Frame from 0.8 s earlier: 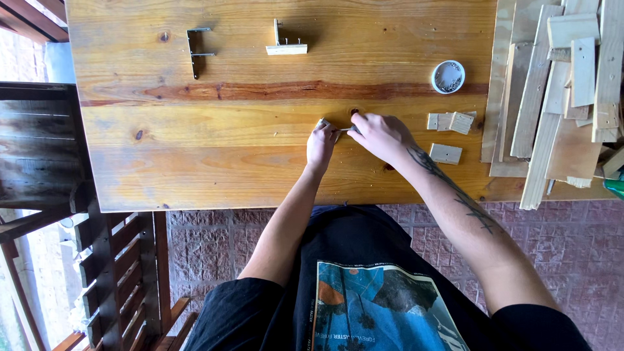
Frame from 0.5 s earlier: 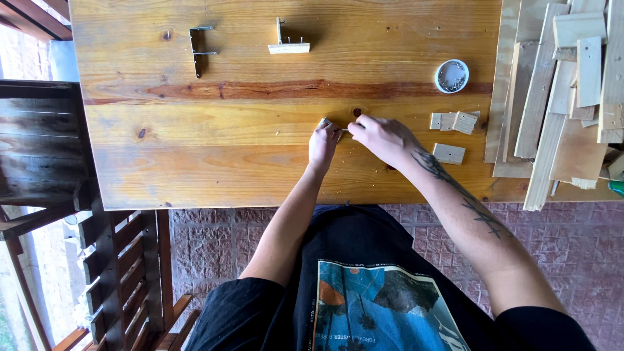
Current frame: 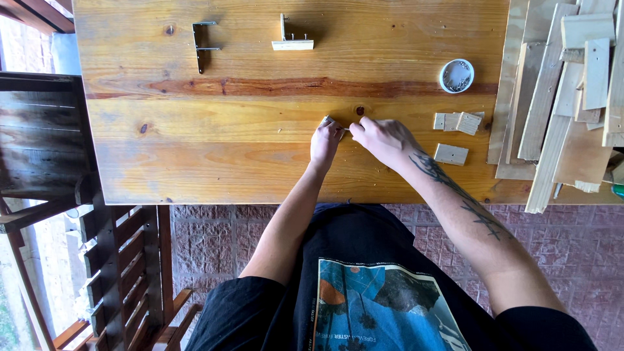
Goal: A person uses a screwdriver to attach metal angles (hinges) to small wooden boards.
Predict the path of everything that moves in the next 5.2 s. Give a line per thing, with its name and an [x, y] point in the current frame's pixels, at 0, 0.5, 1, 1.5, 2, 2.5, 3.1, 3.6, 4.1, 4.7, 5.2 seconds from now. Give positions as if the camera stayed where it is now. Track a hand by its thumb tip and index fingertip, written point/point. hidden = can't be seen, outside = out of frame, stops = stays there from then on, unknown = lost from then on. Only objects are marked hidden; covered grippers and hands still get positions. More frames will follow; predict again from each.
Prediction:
right hand: [350, 130]/[361, 133] [352, 134]/[357, 132] [352, 138]/[357, 127] [358, 136]/[360, 124] [358, 140]/[361, 130] [361, 140]/[361, 133] [349, 137]/[354, 131] [362, 135]/[363, 126] [358, 138]/[358, 132] [358, 137]/[358, 132] [363, 136]/[363, 128]

